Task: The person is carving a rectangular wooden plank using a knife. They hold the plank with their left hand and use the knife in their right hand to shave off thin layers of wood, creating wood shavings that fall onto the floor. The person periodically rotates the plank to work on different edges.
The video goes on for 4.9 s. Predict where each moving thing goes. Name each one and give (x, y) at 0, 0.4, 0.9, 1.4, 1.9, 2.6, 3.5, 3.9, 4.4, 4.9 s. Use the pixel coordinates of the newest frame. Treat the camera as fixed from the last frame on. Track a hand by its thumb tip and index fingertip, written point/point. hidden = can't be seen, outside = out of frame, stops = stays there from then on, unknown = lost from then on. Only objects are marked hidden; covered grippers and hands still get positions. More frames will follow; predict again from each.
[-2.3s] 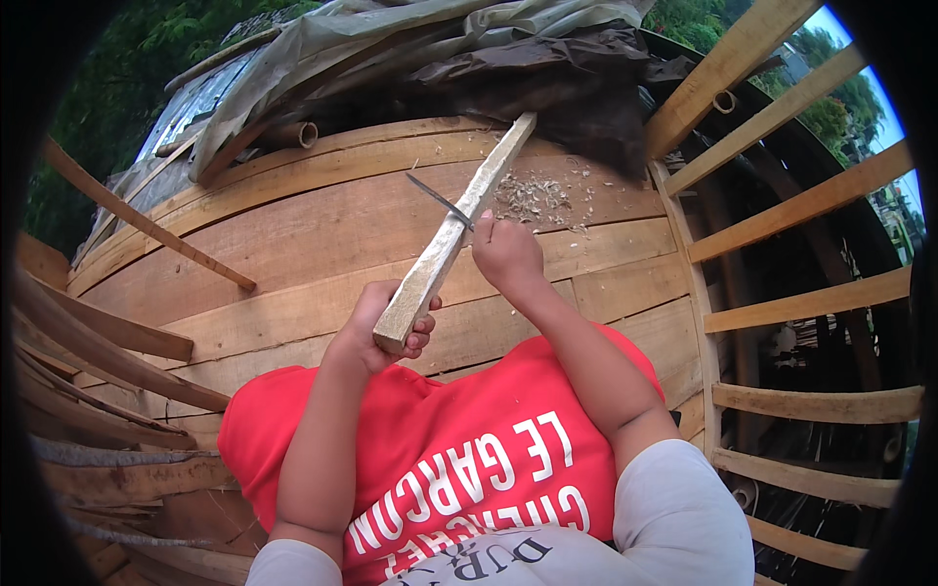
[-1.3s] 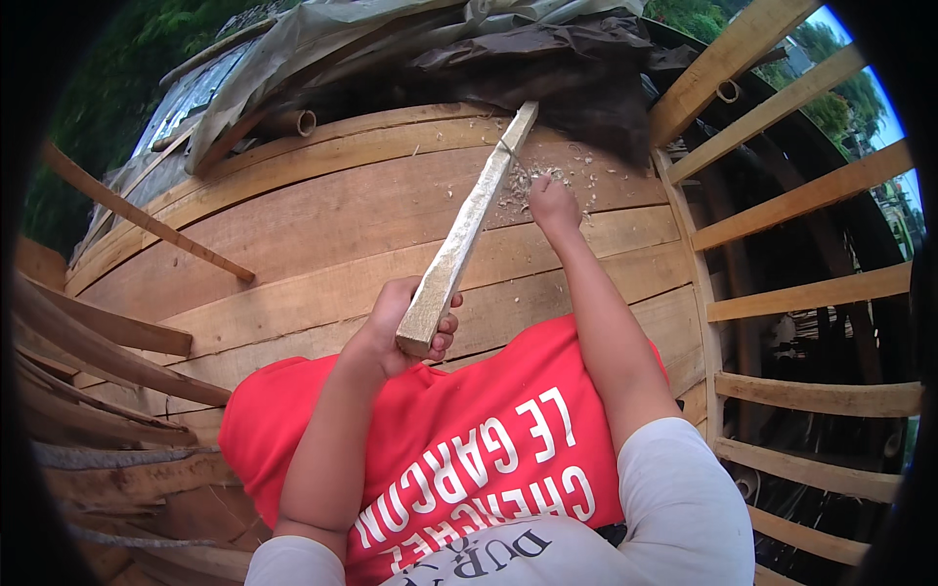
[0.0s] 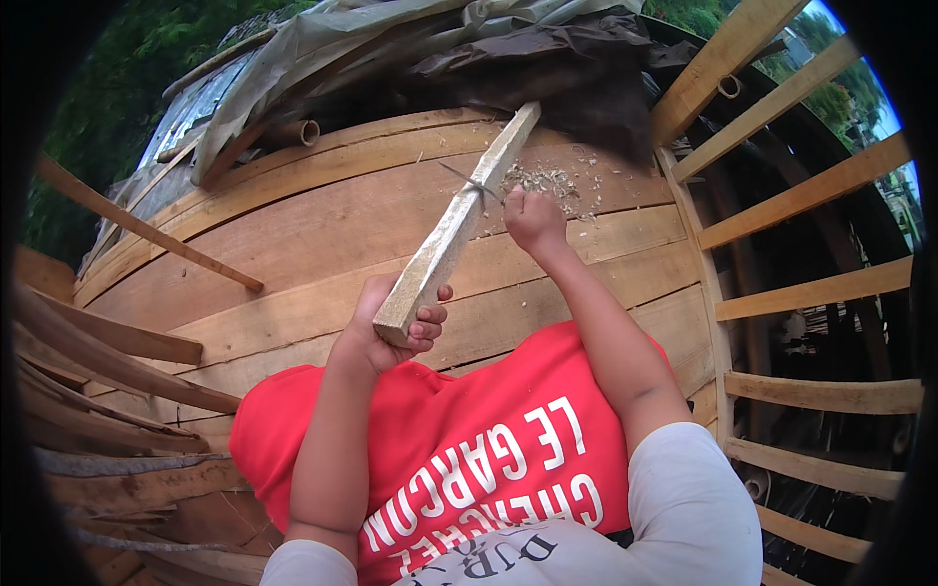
knife with dark handle: (491, 193) (512, 175) (497, 185) (531, 175) (447, 231) (437, 268) (445, 251) (446, 243) (434, 272) (474, 222)
right hand: (514, 193)/(516, 220) (523, 180)/(527, 209) (518, 190)/(529, 215) (539, 193)/(551, 201) (473, 235)/(494, 262) (479, 240)/(490, 259) (473, 243)/(482, 265) (472, 237)/(482, 259) (479, 240)/(486, 260) (499, 213)/(504, 232)

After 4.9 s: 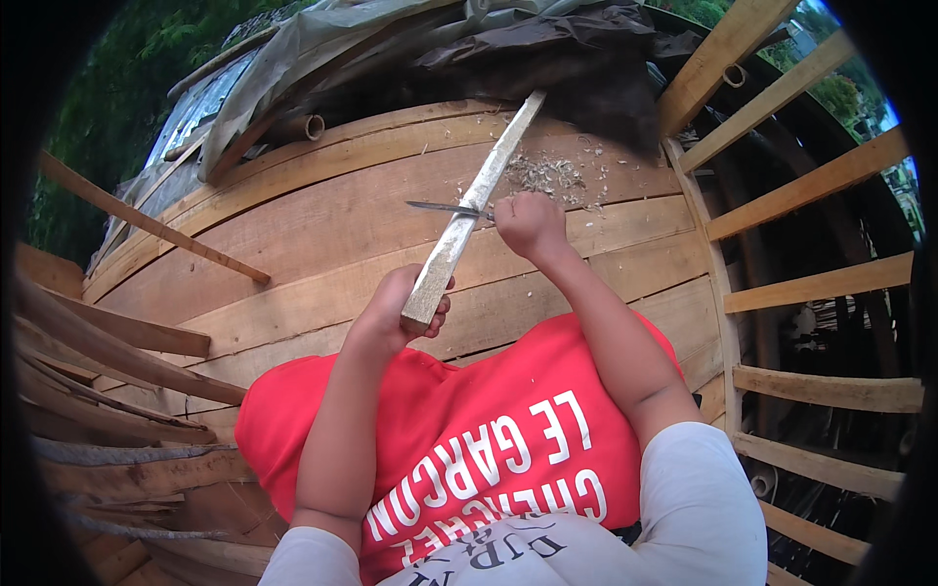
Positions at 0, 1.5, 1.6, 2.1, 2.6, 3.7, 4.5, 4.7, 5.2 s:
long pale wooden plank: (473, 202) (476, 207) (461, 204) (467, 205) (471, 207) (460, 208) (461, 209) (473, 211) (438, 158)
knife with dark handle: (476, 212) (528, 172) (461, 211) (512, 176) (517, 171) (453, 220) (450, 220) (497, 178) (507, 152)
left hand: (426, 269)/(443, 285) (429, 270)/(445, 288) (412, 270)/(428, 286) (421, 267)/(439, 287) (425, 272)/(441, 290) (418, 267)/(438, 285) (418, 269)/(437, 286) (423, 267)/(445, 292) (381, 265)/(400, 292)
right hand: (501, 203)/(507, 223) (544, 181)/(543, 200) (492, 208)/(494, 230) (534, 185)/(535, 200) (540, 178)/(544, 196) (474, 211)/(498, 247) (468, 213)/(490, 252) (503, 185)/(516, 227) (510, 167)/(512, 213)

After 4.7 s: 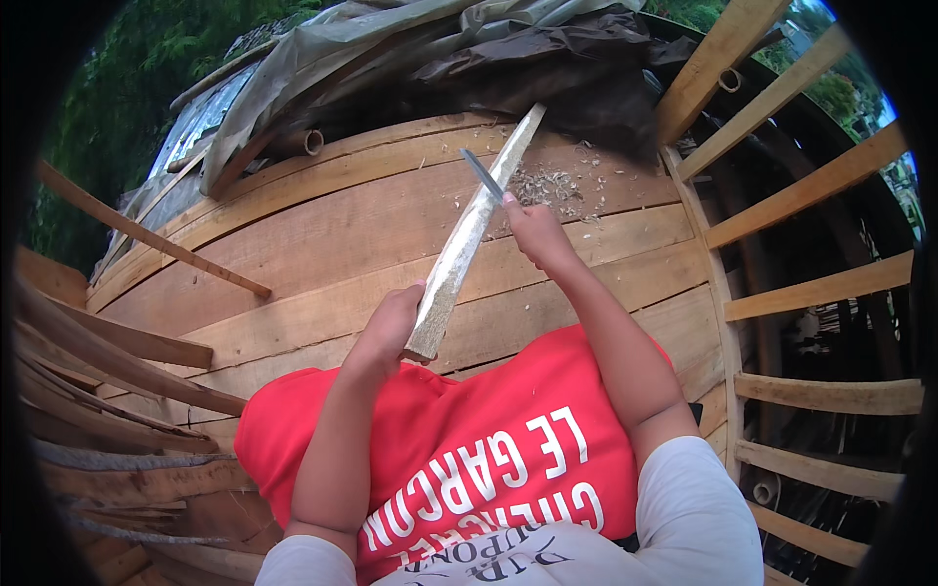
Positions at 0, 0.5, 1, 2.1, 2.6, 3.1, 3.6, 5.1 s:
long pale wooden plank: (472, 226) (436, 172) (413, 94) (312, 131) (245, 204) (213, 339) (224, 317) (247, 311)
knife with dark handle: (497, 192) (506, 166) (450, 196) (429, 244) (431, 266) (456, 249) (447, 253) (414, 257)
left hand: (422, 282)/(444, 307) (379, 280)/(398, 307) (413, 266)/(408, 271) (351, 232)/(287, 166) (264, 254)/(229, 192) (210, 344)/(180, 293) (252, 318)/(234, 268) (245, 360)/(268, 303)
right hand: (502, 199)/(516, 240) (509, 181)/(512, 226) (424, 229)/(438, 215) (443, 257)/(433, 235) (442, 279)/(426, 256) (458, 272)/(452, 254) (441, 263)/(443, 258) (437, 250)/(441, 277)

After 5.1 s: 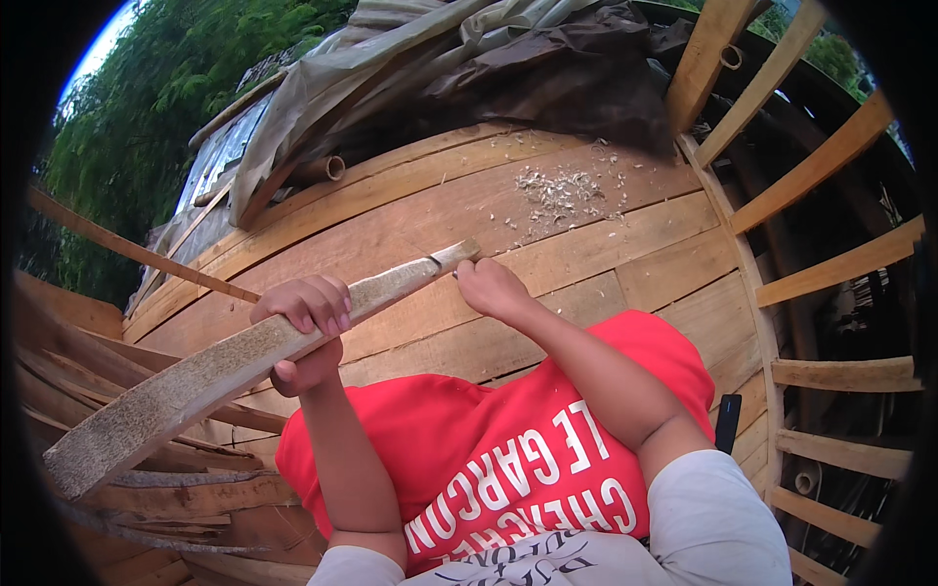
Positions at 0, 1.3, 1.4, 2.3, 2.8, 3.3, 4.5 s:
long pale wooden plank: (286, 331) (310, 319) (315, 319) (303, 304) (298, 306) stops
knife with dark handle: (446, 268) (419, 273) (447, 258) (424, 264) (420, 266) (421, 252) (430, 259)
left hand: (286, 374)/(305, 323) (270, 388)/(289, 333) (272, 385)/(291, 330) (239, 348)/(268, 311) (233, 349)/(263, 312) (232, 344)/(260, 308) (235, 335)/(262, 302)
right hand: (467, 260)/(474, 285) (459, 259)/(461, 281) (459, 260)/(461, 282) (441, 259)/(452, 290) (432, 279)/(443, 286) (435, 265)/(449, 277) (439, 267)/(452, 279)

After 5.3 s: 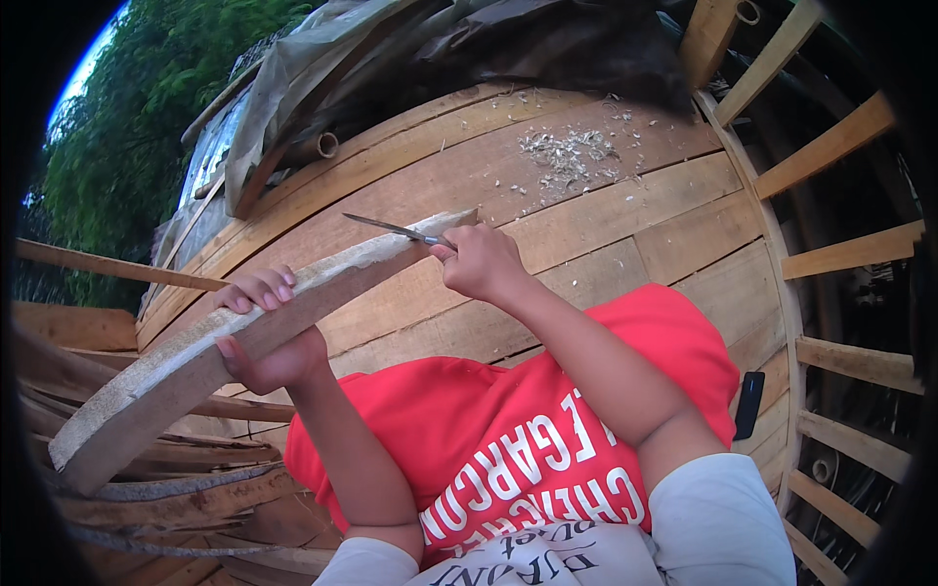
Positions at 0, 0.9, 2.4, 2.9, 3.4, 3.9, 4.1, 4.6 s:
knife with dark handle: (422, 237) (414, 237) (449, 224) (413, 241) (415, 231) (429, 221) (452, 217) (460, 219)
right hand: (443, 248)/(457, 255) (454, 217)/(465, 246) (466, 214)/(477, 243) (456, 215)/(466, 244) (453, 214)/(466, 242) (463, 211)/(472, 239) (462, 211)/(472, 239) (475, 205)/(483, 231)

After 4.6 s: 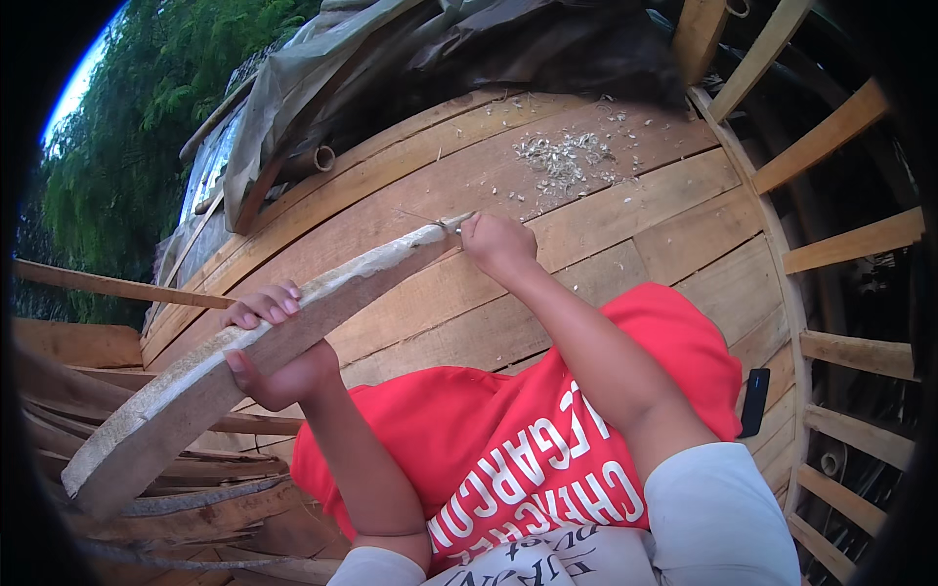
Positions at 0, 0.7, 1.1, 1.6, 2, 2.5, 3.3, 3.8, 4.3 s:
knife with dark handle: (454, 230) (451, 225) (464, 211) (459, 201) (444, 201) (468, 188) (472, 184) (459, 184) (474, 182)
left hand: (233, 368)/(254, 327) (245, 375)/(266, 331) (244, 373)/(263, 330) (246, 385)/(265, 338) (220, 405)/(240, 356) (211, 401)/(233, 358) (203, 398)/(226, 354) stops
right hand: (469, 215)/(478, 241) (462, 232)/(471, 253) (473, 218)/(483, 223) (445, 219)/(463, 226) (437, 215)/(456, 223) (454, 203)/(473, 214) (455, 203)/(472, 217) (446, 198)/(457, 198) (454, 194)/(460, 203)

